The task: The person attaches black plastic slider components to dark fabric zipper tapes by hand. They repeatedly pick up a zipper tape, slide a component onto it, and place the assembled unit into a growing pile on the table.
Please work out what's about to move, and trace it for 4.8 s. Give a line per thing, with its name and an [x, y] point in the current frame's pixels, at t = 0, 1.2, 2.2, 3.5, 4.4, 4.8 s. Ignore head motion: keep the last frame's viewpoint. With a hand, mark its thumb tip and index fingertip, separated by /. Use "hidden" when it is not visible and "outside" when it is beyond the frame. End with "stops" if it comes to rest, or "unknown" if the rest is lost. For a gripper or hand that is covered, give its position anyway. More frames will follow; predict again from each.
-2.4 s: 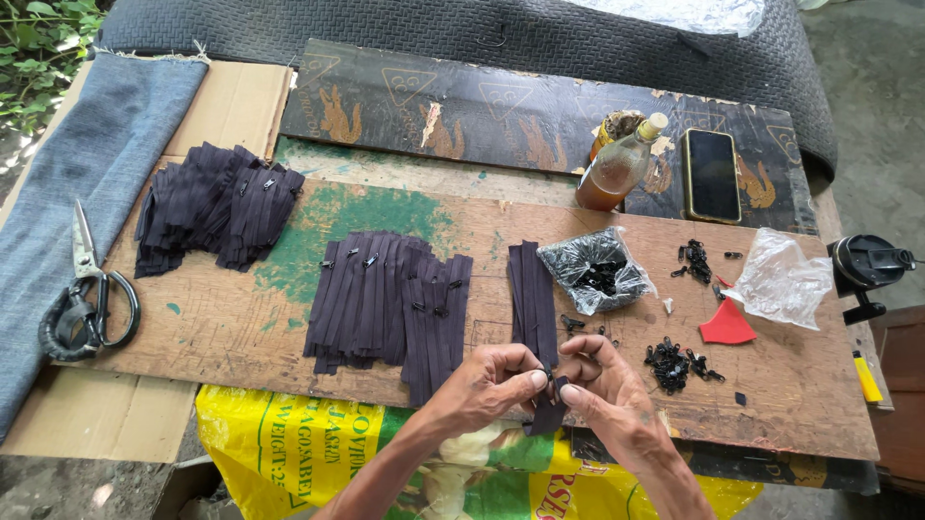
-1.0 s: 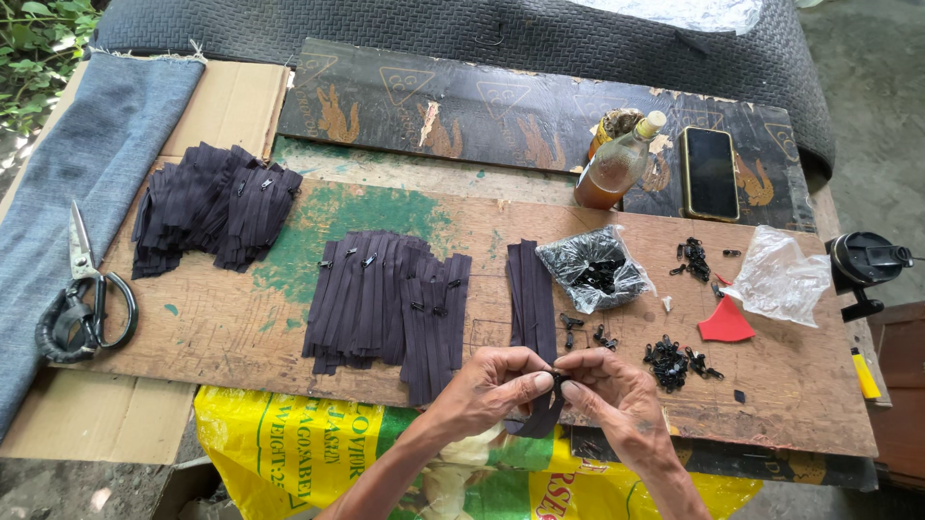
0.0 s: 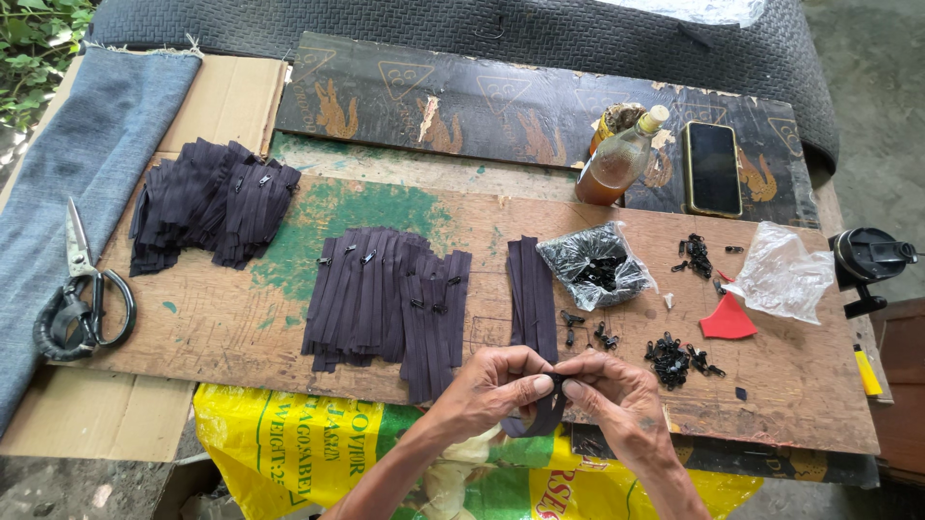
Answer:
dark zipper tape: [545, 412] [550, 410] [538, 405] [430, 342] hidden hidden
plastic bag of black sliders: [596, 267] [596, 267] [596, 267] [596, 267] [596, 267] [613, 256]
left hand: [547, 382]/[553, 385] [552, 376]/[555, 380] [545, 362]/[546, 370] [426, 290]/[429, 279] [526, 243]/[518, 237] [542, 271]/[541, 227]
right hand: [570, 389]/[562, 370] [569, 381]/[571, 376] [553, 391]/[556, 369] [565, 380]/[561, 360] [563, 313]/[556, 310] [573, 281]/[567, 280]

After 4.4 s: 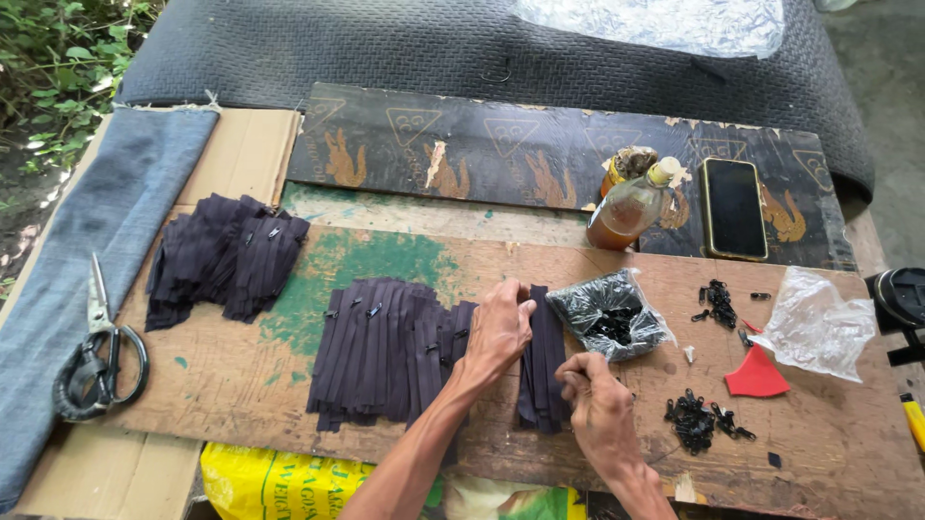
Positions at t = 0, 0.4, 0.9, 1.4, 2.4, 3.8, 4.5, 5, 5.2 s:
dark zipper tape: hidden hidden [550, 352] [507, 463] [534, 502] [520, 491] [535, 496] stops
black zipper slider: hidden hidden hidden hidden hidden [598, 418] [569, 441] [560, 454] [557, 455]
left hand: [533, 300]/[525, 292] [550, 330]/[548, 283] [557, 316]/[550, 308] [523, 417]/[514, 417] [531, 473]/[533, 461] [531, 451]/[529, 447] [543, 462]/[549, 459] [545, 469]/[550, 476] [543, 470]/[548, 478]
right hand: [573, 374]/[566, 372] [583, 341]/[577, 339] [580, 347]/[577, 314] [600, 443]/[593, 439] [553, 466]/[550, 455] [604, 433]/[609, 421] [586, 444]/[575, 432] [576, 458]/[570, 441] [571, 461]/[566, 444]

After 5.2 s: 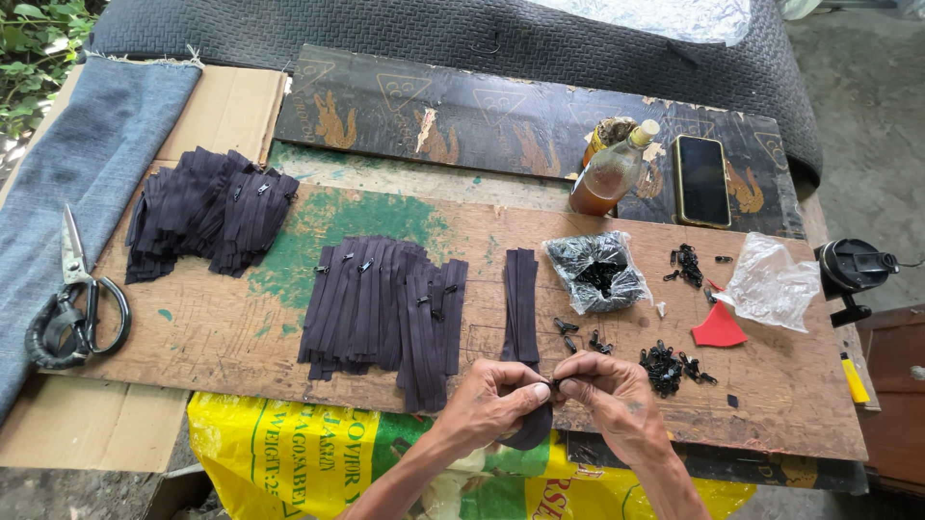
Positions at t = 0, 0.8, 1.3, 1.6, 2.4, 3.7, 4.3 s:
dark zipper tape: [538, 422] [535, 421] [533, 420] [526, 401] [538, 421] stops
black zipper slider: [554, 384] [547, 382] [547, 381] [532, 359] [543, 389] stops
left hand: [544, 390]/[547, 401] [543, 387]/[544, 392] [540, 389]/[542, 392] [529, 369]/[534, 375] [536, 398]/[535, 403] [540, 391]/[542, 394] [537, 388]/[544, 389]
right hand: [566, 389]/[562, 375] [557, 389]/[551, 379] [557, 383]/[550, 370] [554, 372]/[543, 354] [560, 413]/[551, 363] [558, 403]/[554, 378] [558, 400]/[553, 377]

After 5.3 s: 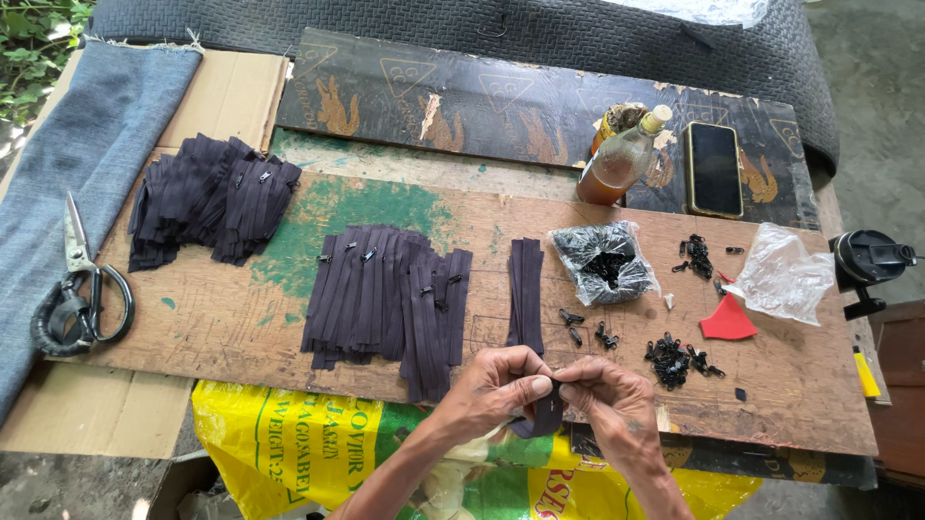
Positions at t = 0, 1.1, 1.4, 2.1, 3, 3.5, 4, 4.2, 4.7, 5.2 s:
dark zipper tape: [546, 412] [551, 413] [550, 412] [540, 411] [545, 405] [540, 396] [541, 394] [543, 391] [536, 395] [538, 398]
black zipper slider: [555, 383] [557, 379] [556, 379] [555, 374] [552, 371] [549, 381] [555, 370] [555, 372] [547, 379] [605, 344]
left hand: [548, 385]/[550, 386] [552, 382]/[552, 385] [552, 384]/[549, 388] [548, 370]/[552, 370] [547, 356]/[543, 369] [538, 348]/[541, 361] [550, 391]/[560, 365] [554, 392]/[565, 366] [547, 349]/[552, 369] [548, 393]/[554, 374]
right hand: [565, 392]/[563, 377] [564, 390]/[566, 381] [563, 389]/[565, 384] [549, 392]/[559, 370] [565, 376]/[565, 369] [562, 385]/[555, 380] [566, 371]/[561, 365] [562, 375]/[560, 368] [558, 381]/[554, 380] [617, 346]/[612, 341]

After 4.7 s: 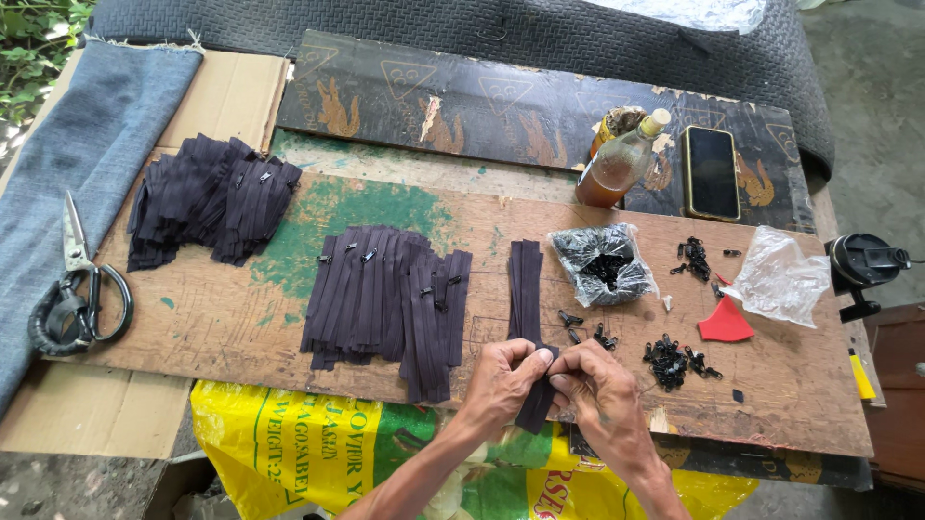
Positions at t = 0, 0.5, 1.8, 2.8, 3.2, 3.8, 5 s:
dark zipper tape: [538, 393] [540, 397] [543, 415] [538, 403] [542, 416] stops
black zipper slider: [549, 377] [607, 343] hidden hidden hidden hidden hidden
left hand: [549, 348]/[554, 368] [550, 391]/[556, 373] [551, 383]/[552, 393] [543, 369]/[544, 378] [543, 385]/[546, 390] [548, 390]/[545, 395] [550, 385]/[553, 392]
right hand: [560, 380]/[556, 378] [618, 345]/[614, 341] [570, 381]/[565, 368] [561, 380]/[561, 350] [566, 400]/[567, 357] [566, 404]/[558, 372] [568, 396]/[565, 376]

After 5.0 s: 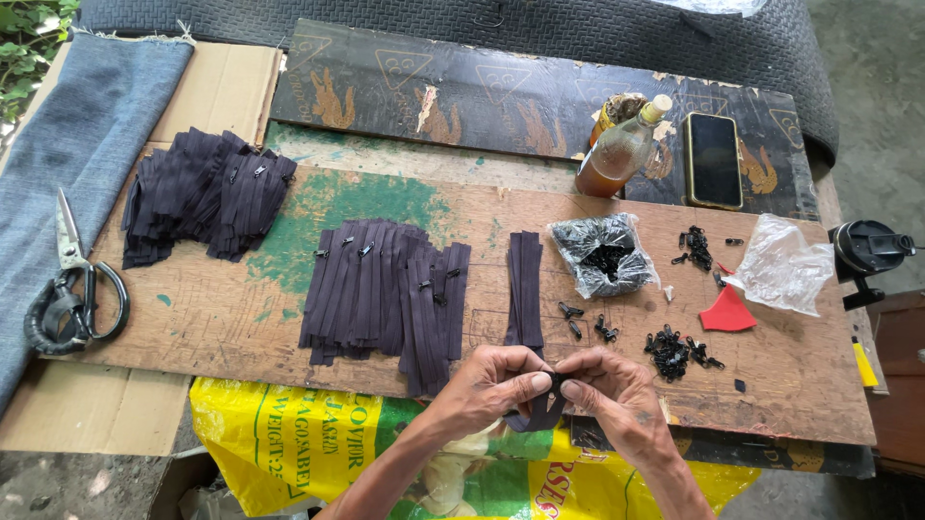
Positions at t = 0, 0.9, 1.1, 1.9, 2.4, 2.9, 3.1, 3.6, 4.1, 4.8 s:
dark zipper tape: [545, 407] [548, 407] [550, 410] [554, 408] [552, 400] [543, 378] [544, 386] [538, 369] [442, 337] [442, 337]
left hand: [547, 380]/[551, 387] [551, 377]/[550, 381] [546, 378]/[550, 381] [550, 379]/[552, 382] [550, 369]/[553, 372] [544, 340]/[546, 352] [545, 342]/[546, 356] [530, 324]/[539, 336] [450, 313]/[440, 272] [514, 307]/[518, 279]
right hand: [567, 391]/[563, 371] [564, 380]/[565, 371] [564, 386]/[576, 365] [568, 382]/[570, 375] [593, 372]/[597, 357] [538, 387]/[551, 356] [558, 367]/[560, 349] [554, 370]/[557, 365] [554, 361]/[554, 351] [531, 321]/[541, 310]

